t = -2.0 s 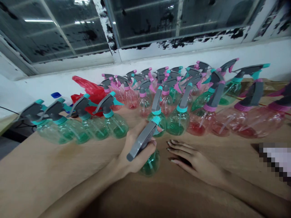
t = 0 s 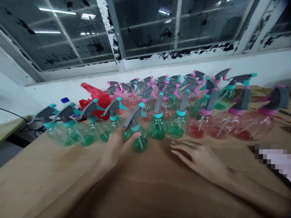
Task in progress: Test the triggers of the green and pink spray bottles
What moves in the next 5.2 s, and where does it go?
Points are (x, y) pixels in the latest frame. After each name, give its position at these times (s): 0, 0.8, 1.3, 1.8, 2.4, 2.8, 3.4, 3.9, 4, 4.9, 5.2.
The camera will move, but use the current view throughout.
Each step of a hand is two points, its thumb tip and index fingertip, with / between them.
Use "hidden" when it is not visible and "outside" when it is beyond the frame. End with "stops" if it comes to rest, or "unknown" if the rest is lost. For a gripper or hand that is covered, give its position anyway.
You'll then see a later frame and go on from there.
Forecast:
green spray bottle: (137, 130) (137, 119) (139, 118) stops
green spray bottle: (158, 119) (158, 116) (160, 117) (162, 119) (169, 157) (168, 163) (165, 153) (164, 150) stops
left hand: (138, 133)/(135, 128) (138, 120)/(136, 117) (140, 120)/(137, 117) (136, 131)/(129, 115) (184, 160)/(176, 132) (173, 151)/(180, 137) (170, 146)/(177, 142) (170, 146)/(179, 135) (170, 147)/(178, 135) (170, 148)/(180, 137) (169, 148)/(175, 143)
right hand: (178, 152)/(172, 149) (154, 121)/(163, 110) (155, 123)/(166, 115) (156, 126)/(166, 117) (157, 187)/(162, 153) (175, 185)/(171, 152) (183, 165)/(176, 150) stops

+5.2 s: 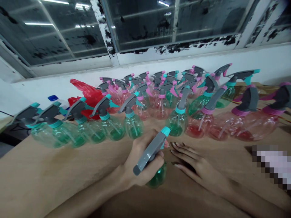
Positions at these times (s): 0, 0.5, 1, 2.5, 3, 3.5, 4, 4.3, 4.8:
left hand: (161, 154)/(168, 149) (163, 150)/(170, 139) (162, 150)/(170, 136) (163, 151)/(170, 138) (162, 151)/(171, 143) (161, 151)/(171, 143) (161, 150)/(170, 137) (162, 149)/(170, 136) (162, 150)/(168, 142)

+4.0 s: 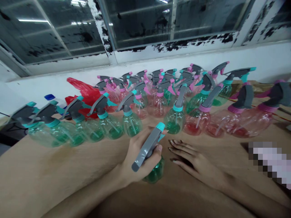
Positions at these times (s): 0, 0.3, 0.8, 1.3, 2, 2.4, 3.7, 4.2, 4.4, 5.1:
green spray bottle: (151, 155) (151, 155) (152, 155) (153, 155) (152, 154) (155, 143) hidden (150, 114) stops
green spray bottle: (177, 112) (177, 112) (177, 112) (177, 112) (177, 112) (177, 112) (177, 112) (177, 112) (176, 111) (169, 154)
left hand: (158, 147)/(167, 134) (159, 147)/(167, 134) (159, 147)/(165, 139) (161, 145)/(167, 135) (161, 141)/(164, 130) (170, 143)/(163, 123) (139, 149)/(143, 148) (152, 148)/(156, 147) (159, 147)/(163, 145) (190, 159)/(186, 131)
right hand: (177, 163)/(169, 149) (177, 163)/(169, 149) (178, 163)/(169, 149) (177, 163)/(169, 150) (162, 187)/(162, 149) (146, 165)/(155, 140) unknown

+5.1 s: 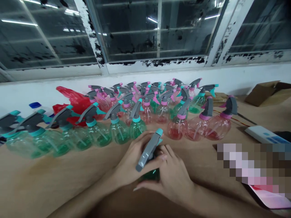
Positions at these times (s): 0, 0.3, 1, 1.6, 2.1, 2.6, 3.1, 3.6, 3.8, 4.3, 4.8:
green spray bottle: (150, 157) (138, 158) (129, 156) (130, 154) stops
left hand: (165, 160)/(163, 137) (142, 152)/(150, 138) (136, 150)/(148, 140) (136, 148)/(145, 139) (137, 149)/(147, 135) (137, 150)/(148, 140) (137, 148)/(145, 143) (138, 151)/(149, 140) (137, 150)/(148, 138) (135, 150)/(145, 142) (135, 149)/(140, 144)
right hand: (137, 186)/(153, 159) (135, 193)/(141, 153) (157, 169)/(151, 156) stops

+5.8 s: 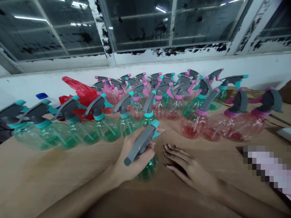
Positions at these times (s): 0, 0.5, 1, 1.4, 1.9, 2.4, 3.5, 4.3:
green spray bottle: (145, 152) (145, 154) (146, 155) (146, 155) (146, 155) (147, 155) (175, 142) (172, 116)
left hand: (152, 145)/(157, 139) (150, 147)/(161, 144) (154, 147)/(164, 136) (154, 147)/(165, 136) (154, 148)/(166, 138) (153, 147)/(161, 143) (183, 136)/(183, 128) (156, 157)/(158, 152)
right hand: (172, 168)/(163, 154) (172, 168)/(163, 154) (172, 168)/(164, 154) (172, 168)/(164, 155) (172, 168)/(164, 154) (171, 168)/(163, 154) (165, 168)/(170, 136) (169, 129)/(176, 115)

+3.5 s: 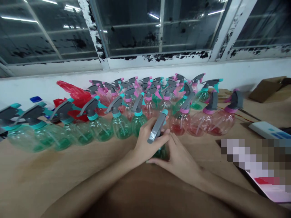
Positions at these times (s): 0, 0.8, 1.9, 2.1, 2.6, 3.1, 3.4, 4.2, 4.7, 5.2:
green spray bottle: (159, 137) (160, 116) stops
pink spray bottle: (183, 114) (183, 114) (183, 112) (182, 113) (178, 126) (150, 153) (138, 154) (131, 153) stops
left hand: (166, 131)/(166, 125) (144, 150)/(146, 147) (169, 141)/(171, 140) (167, 141)/(168, 142) (163, 143)/(162, 142) (163, 149)/(161, 129) (141, 146)/(149, 134) (135, 146)/(144, 134) (134, 146)/(140, 144) (136, 145)/(141, 138)
right hand: (151, 159)/(157, 133) (157, 127)/(164, 115) (183, 118)/(191, 102) (179, 118)/(186, 107) (174, 135)/(182, 127) (138, 178)/(152, 153) (128, 183)/(139, 152) (162, 163)/(157, 149) stops

